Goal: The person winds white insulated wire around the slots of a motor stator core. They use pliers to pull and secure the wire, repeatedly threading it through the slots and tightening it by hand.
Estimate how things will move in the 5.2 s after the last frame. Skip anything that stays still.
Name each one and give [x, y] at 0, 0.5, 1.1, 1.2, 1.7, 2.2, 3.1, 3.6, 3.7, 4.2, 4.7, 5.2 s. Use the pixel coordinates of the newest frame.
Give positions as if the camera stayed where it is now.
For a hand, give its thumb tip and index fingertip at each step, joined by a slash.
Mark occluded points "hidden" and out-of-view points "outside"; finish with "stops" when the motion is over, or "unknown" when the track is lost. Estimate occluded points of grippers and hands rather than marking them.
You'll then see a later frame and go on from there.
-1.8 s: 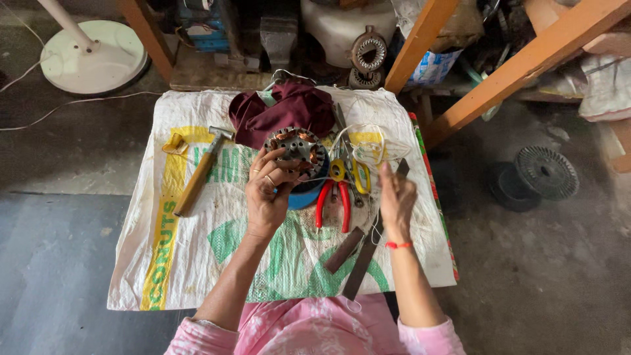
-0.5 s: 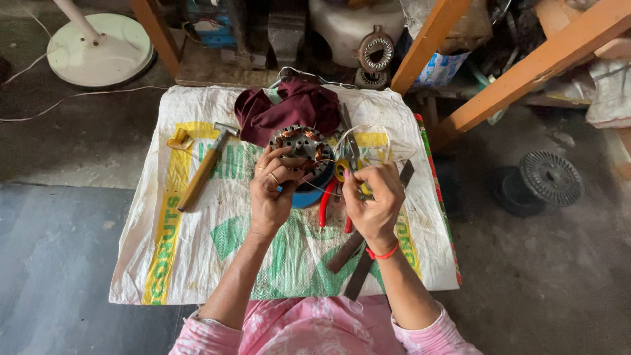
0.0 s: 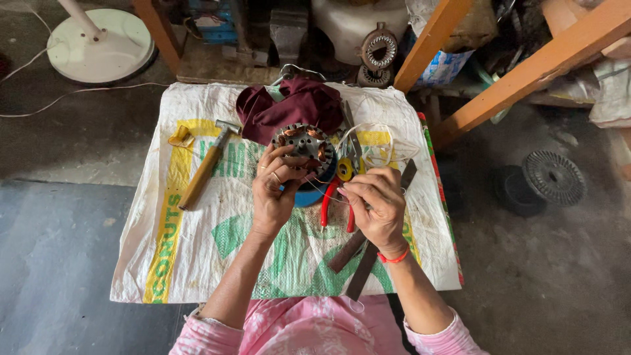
thin white winding wire: [332, 192] [335, 189] [337, 187] [338, 194] [337, 191] [336, 190] [322, 188] [319, 179] [318, 179] [319, 181] [349, 201] [344, 198]
right hand: [343, 187]/[348, 185] [352, 181]/[355, 178] [353, 183]/[356, 181] [353, 183]/[356, 181] [356, 186]/[357, 182] [350, 185]/[352, 181] [328, 184]/[331, 184] [323, 180]/[326, 180] [319, 180]/[327, 180] [318, 179]/[324, 157] [321, 178]/[320, 150] [325, 180]/[320, 157]

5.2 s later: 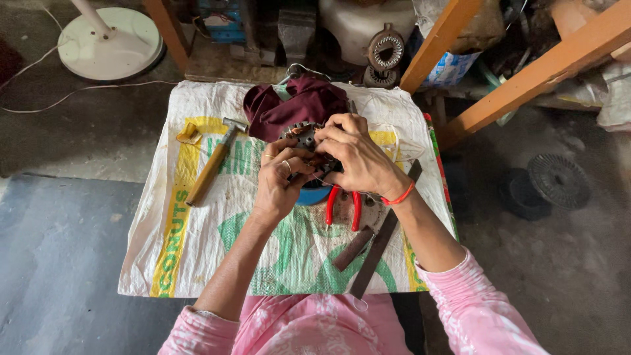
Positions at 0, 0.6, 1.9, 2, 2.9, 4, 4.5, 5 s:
thin white winding wire: [348, 195] [347, 197] [340, 189] [344, 190] [340, 190] [346, 180] [351, 181] [394, 190]
right hand: [329, 176]/[325, 154] [336, 171]/[326, 147] [355, 178]/[359, 162] [359, 177]/[361, 161] [336, 197]/[340, 176] [354, 164]/[345, 183] [347, 163]/[349, 183] [447, 184]/[412, 184]

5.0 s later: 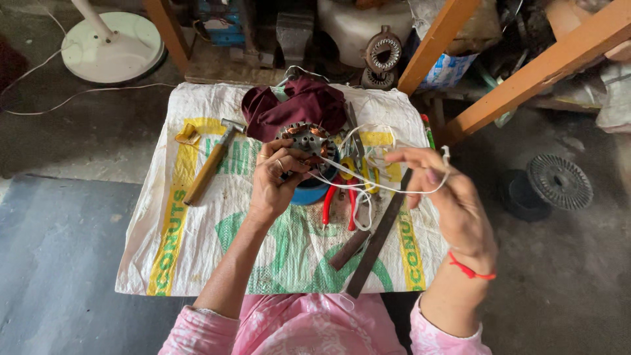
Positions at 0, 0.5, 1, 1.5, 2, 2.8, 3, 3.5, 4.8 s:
thin white winding wire: [385, 187] [441, 183] [335, 185] [338, 192] [330, 178] [318, 158] [344, 137] [326, 161] [323, 181]
left hand: [309, 177]/[307, 168] [311, 176]/[308, 170] [312, 177]/[308, 169] [313, 177]/[308, 169] [312, 176]/[308, 168] [309, 177]/[307, 168] [311, 174]/[307, 168] [311, 175]/[311, 165] [312, 170]/[305, 155]
right hand: [435, 180]/[403, 182] [615, 249]/[574, 233] [360, 190]/[371, 168] [366, 228]/[358, 227] [377, 193]/[390, 177] [325, 165]/[317, 169] [379, 123]/[359, 131] [334, 160]/[337, 160] [324, 189]/[338, 193]

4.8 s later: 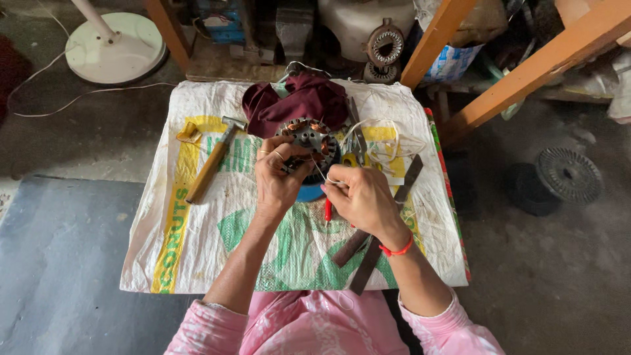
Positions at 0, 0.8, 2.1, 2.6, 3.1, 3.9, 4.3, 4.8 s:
thin white winding wire: [323, 177] [324, 152] [324, 153] [318, 135] [323, 163] [309, 210] [313, 206] [356, 219]
right hand: [324, 185]/[339, 189] [319, 151]/[336, 153] [333, 145]/[350, 155] [319, 114]/[337, 121] [323, 162]/[339, 172] [280, 237]/[292, 214] [317, 336]/[333, 315] [422, 183]/[424, 189]

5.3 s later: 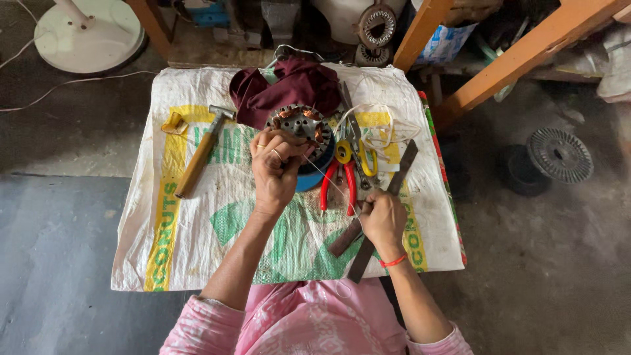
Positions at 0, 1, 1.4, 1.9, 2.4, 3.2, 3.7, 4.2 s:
thin white winding wire: [349, 200] [341, 196] [341, 197] [338, 199] [315, 166] [314, 164] [315, 165] [317, 168]
right hand: [367, 203]/[370, 203] [325, 159]/[342, 154] [327, 165]/[343, 155] [323, 160]/[337, 144] [321, 147]/[330, 151] [322, 145]/[324, 129] [322, 150]/[321, 146] [324, 153]/[328, 152]

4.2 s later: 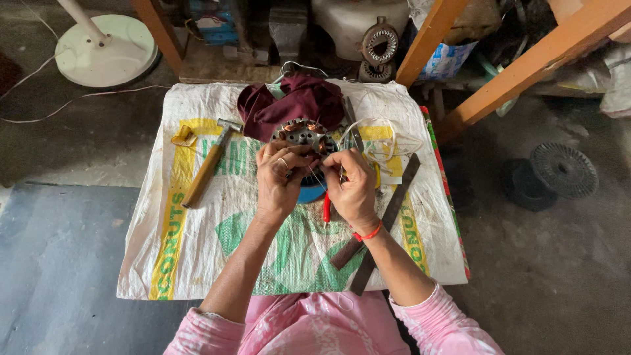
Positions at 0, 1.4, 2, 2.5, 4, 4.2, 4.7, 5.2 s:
thin white winding wire: [319, 179] [343, 205] [322, 181] [321, 180] [346, 198] [346, 200] [351, 204] [345, 204]
right hand: [327, 165]/[330, 164] [327, 144]/[328, 135] [326, 167]/[333, 166] [326, 166]/[330, 169] [314, 134]/[315, 136] [313, 132]/[316, 132] [322, 134]/[321, 136] [317, 131]/[315, 130]

